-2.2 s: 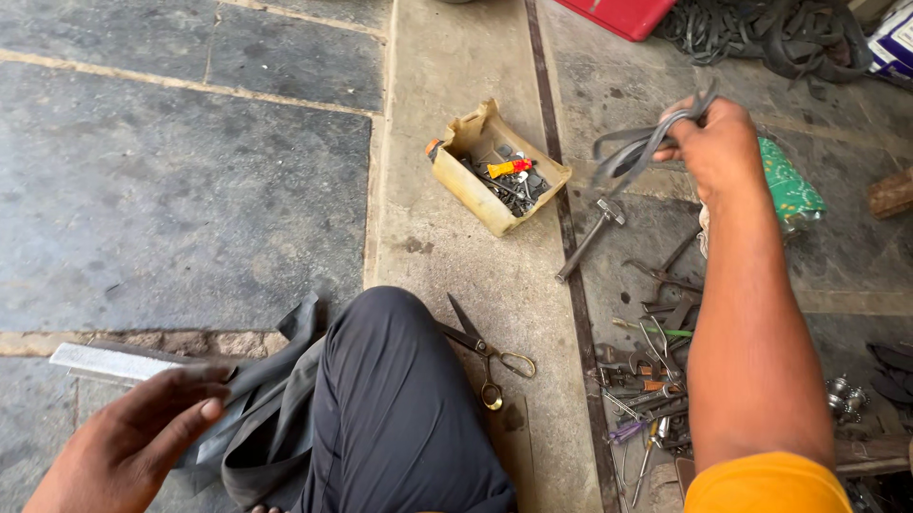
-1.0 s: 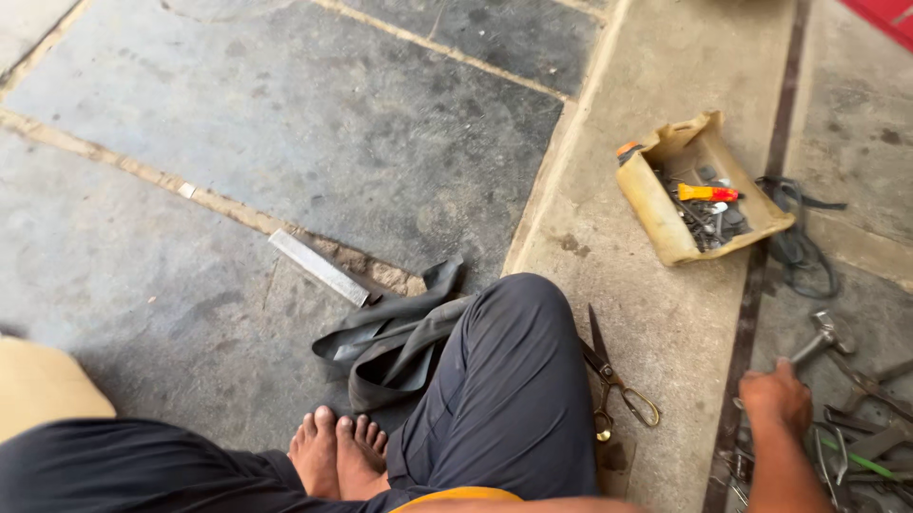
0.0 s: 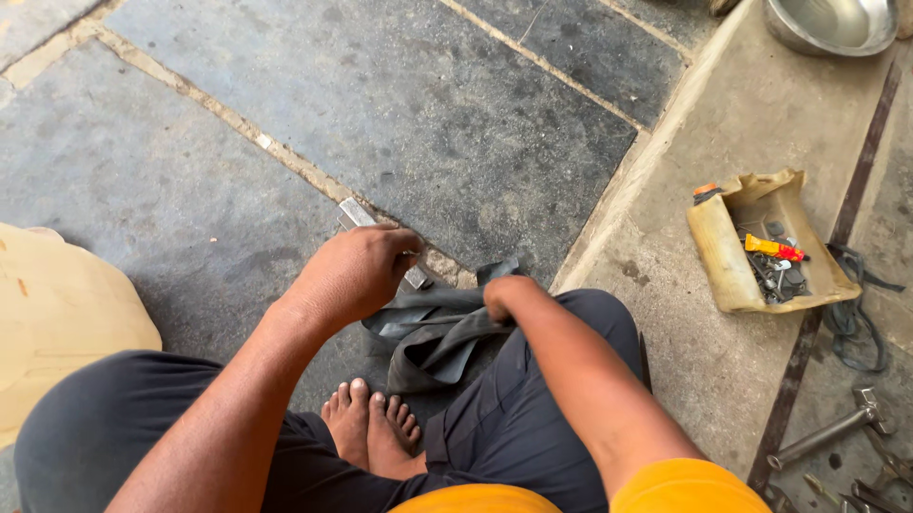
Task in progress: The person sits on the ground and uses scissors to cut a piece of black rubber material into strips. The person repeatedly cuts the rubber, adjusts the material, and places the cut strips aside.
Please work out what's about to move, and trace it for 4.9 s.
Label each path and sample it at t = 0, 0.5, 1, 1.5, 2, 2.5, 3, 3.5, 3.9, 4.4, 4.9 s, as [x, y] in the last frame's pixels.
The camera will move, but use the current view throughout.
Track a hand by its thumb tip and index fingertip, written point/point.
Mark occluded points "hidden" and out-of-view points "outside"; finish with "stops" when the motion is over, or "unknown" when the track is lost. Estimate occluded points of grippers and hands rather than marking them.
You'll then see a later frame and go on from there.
black rubber inner tube piece: [439, 335] [578, 247] [519, 294] [454, 293] [483, 266] [475, 270] [464, 265] [502, 251] [518, 211] [433, 245] [425, 230]
left hand: [409, 259]/[417, 251] [452, 281]/[455, 280] [458, 254]/[478, 281] [445, 290]/[451, 273] [457, 237]/[466, 220] [442, 232]/[453, 218] [426, 223]/[438, 211] [469, 250]/[477, 226] [514, 295]/[520, 278] [384, 158]/[405, 163] [357, 153]/[385, 141]
right hand: [497, 322]/[494, 312] [648, 175]/[646, 128] [541, 235]/[538, 216] [483, 296]/[506, 246] [472, 280]/[475, 250] [503, 262]/[503, 247] [511, 258]/[501, 231] [522, 237]/[521, 224] [534, 183]/[543, 162] [457, 312]/[447, 274] [453, 295]/[444, 246]

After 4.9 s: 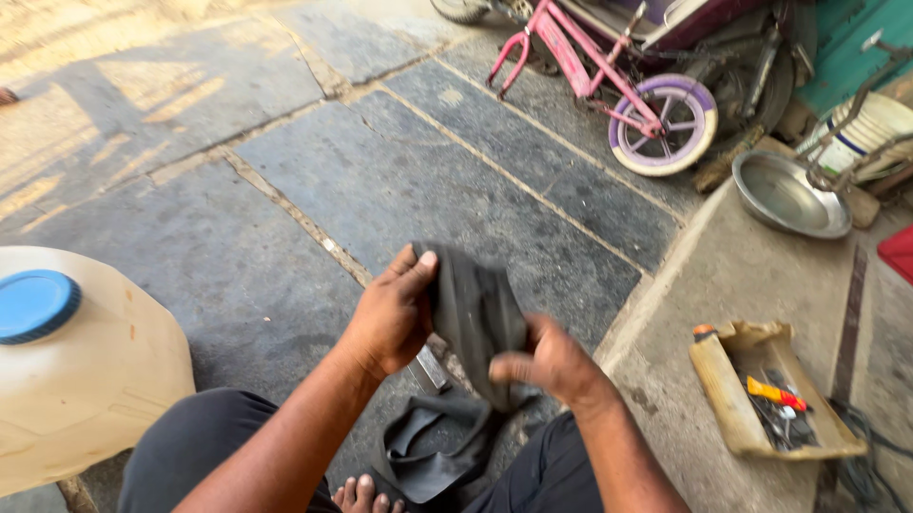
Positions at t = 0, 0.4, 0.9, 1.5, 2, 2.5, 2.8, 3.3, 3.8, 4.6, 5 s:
black rubber inner tube piece: [474, 316] [511, 332] [605, 288] [479, 342] [518, 323] [538, 331] [474, 346] [484, 339] [473, 340] [526, 334] [485, 360]
left hand: [432, 258]/[451, 252] [475, 296]/[487, 281] [512, 426]/[519, 418] [451, 299]/[462, 291] [462, 284]/[486, 290] [524, 373]/[535, 363] [467, 289]/[481, 291] [497, 331]/[493, 300] [443, 277]/[449, 268] [510, 348]/[519, 345] [462, 300]/[467, 291]
right hand: [489, 371]/[480, 335] [545, 293]/[527, 283] [682, 211]/[653, 208] [514, 329]/[493, 336] [551, 305]/[536, 292] [573, 277]/[558, 271] [515, 326]/[479, 325] [530, 312]/[519, 318] [481, 372]/[472, 353] [586, 291]/[534, 278] [501, 388]/[484, 364]

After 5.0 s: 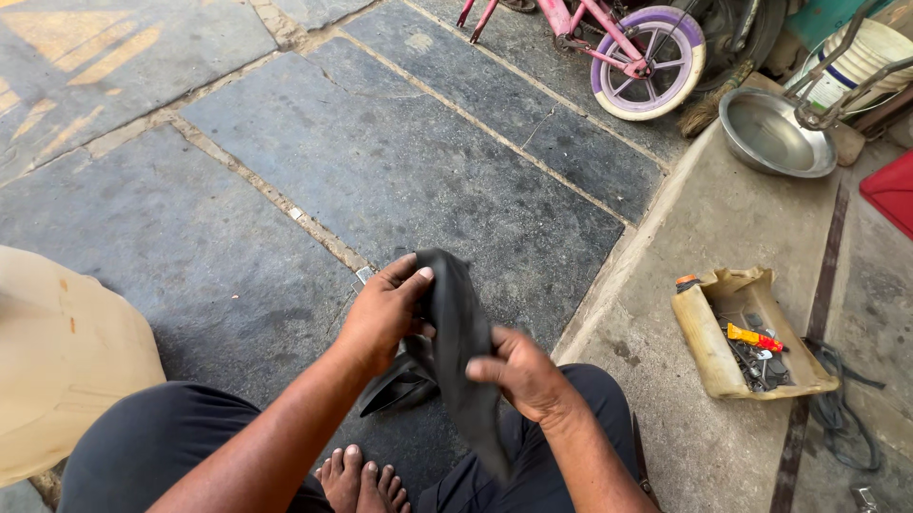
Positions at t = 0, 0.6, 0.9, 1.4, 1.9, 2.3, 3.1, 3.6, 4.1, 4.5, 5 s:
black rubber inner tube piece: [456, 335] [472, 320] [485, 327] [494, 318] [497, 319] [468, 306] [477, 285] [471, 300] [446, 295] [452, 318] [454, 313]
brass-handled scissors: hidden hidden hidden hidden hidden hidden [666, 509] [669, 484] [525, 422] [475, 389] [475, 379]
left hand: [429, 272]/[435, 261] [465, 305]/[473, 276] [470, 313]/[470, 277] [480, 329]/[487, 291] [476, 332]/[485, 293] [455, 299]/[456, 274] [458, 293]/[458, 261] [455, 295]/[451, 286] [439, 286]/[444, 265] [455, 302]/[459, 290] [454, 304]/[459, 287]
right hand: [474, 365]/[457, 338] [500, 318]/[493, 279] [505, 316]/[498, 289] [508, 308]/[514, 265] [510, 321]/[515, 271] [587, 323]/[583, 303] outside/[687, 507] [656, 497]/[683, 481] [502, 468]/[508, 431] [456, 426]/[465, 402] [449, 411]/[466, 398]

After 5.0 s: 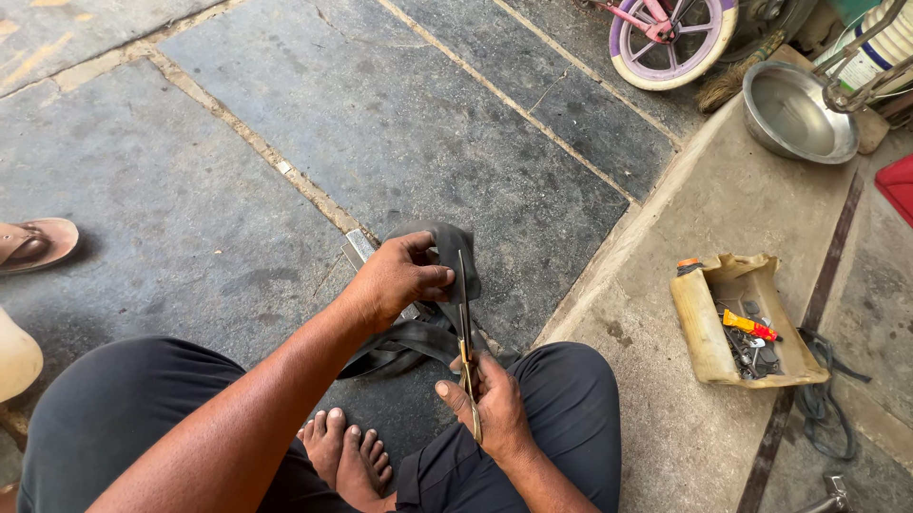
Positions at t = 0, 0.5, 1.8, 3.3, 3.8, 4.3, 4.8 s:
black rubber inner tube piece: [449, 282] [450, 281] [452, 281] [460, 288] [464, 280] [461, 285] [449, 307]
brass-handled scissors: [465, 352] [464, 354] [466, 358] [464, 359] [469, 341] [477, 337] [485, 334]
left hand: [450, 273]/[456, 254] [451, 273]/[451, 260] [449, 274]/[448, 252] [450, 278]/[454, 270] [458, 290]/[449, 244] [455, 304]/[438, 251] [442, 223]/[430, 153]
right hand: [437, 383]/[454, 370] [434, 383]/[452, 370] [443, 386]/[458, 384] [446, 385]/[460, 382] [450, 366]/[465, 360] unknown

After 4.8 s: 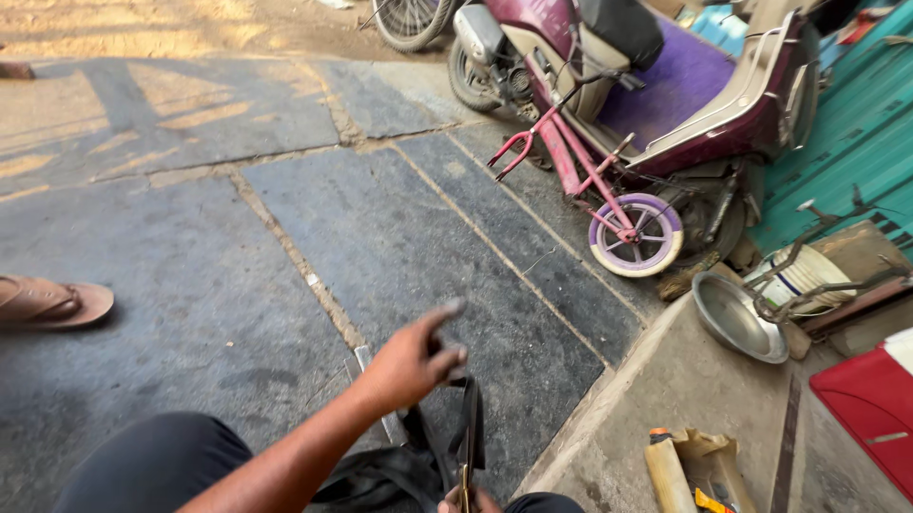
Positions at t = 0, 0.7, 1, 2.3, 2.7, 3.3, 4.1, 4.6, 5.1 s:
black rubber inner tube piece: [435, 442] [436, 422] [443, 427] [458, 410] [460, 410] [455, 407] [457, 413] stops
brass-handled scissors: [465, 475] [455, 485] [456, 484] [458, 485] [461, 482] [456, 483] stops
left hand: [463, 356]/[460, 306] [442, 405]/[428, 407] [457, 412]/[457, 409] [461, 404]/[464, 399] [461, 411]/[462, 396] [454, 407]/[455, 392] [453, 417]/[453, 391] [454, 423]/[455, 391] [452, 411]/[457, 396]
right hand: [443, 495]/[454, 496] [438, 504]/[446, 506] [438, 504]/[445, 501] [439, 507]/[448, 502] [439, 501]/[445, 499] [435, 505]/[444, 507] stops

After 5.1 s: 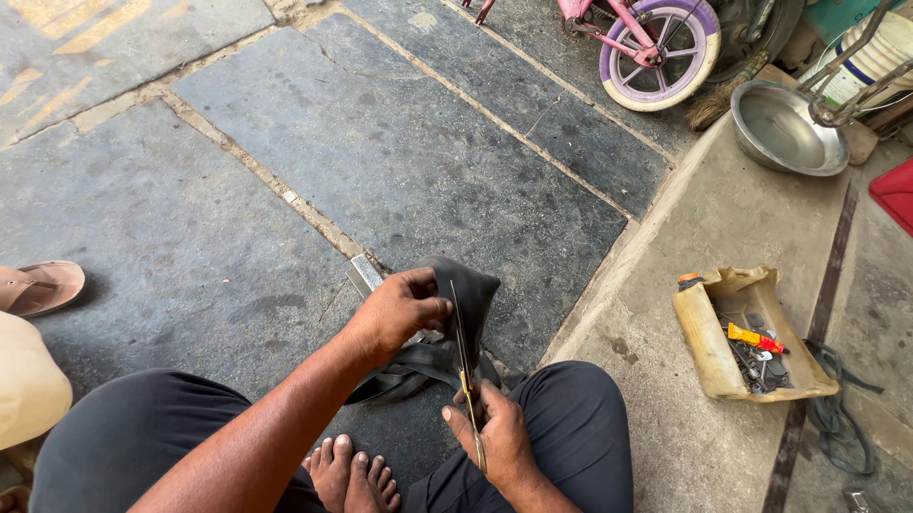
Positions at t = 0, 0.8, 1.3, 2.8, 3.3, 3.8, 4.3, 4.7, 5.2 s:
black rubber inner tube piece: [459, 309] [463, 292] [460, 287] [456, 298] [463, 304] [459, 301] [456, 299] [466, 302] [473, 288]

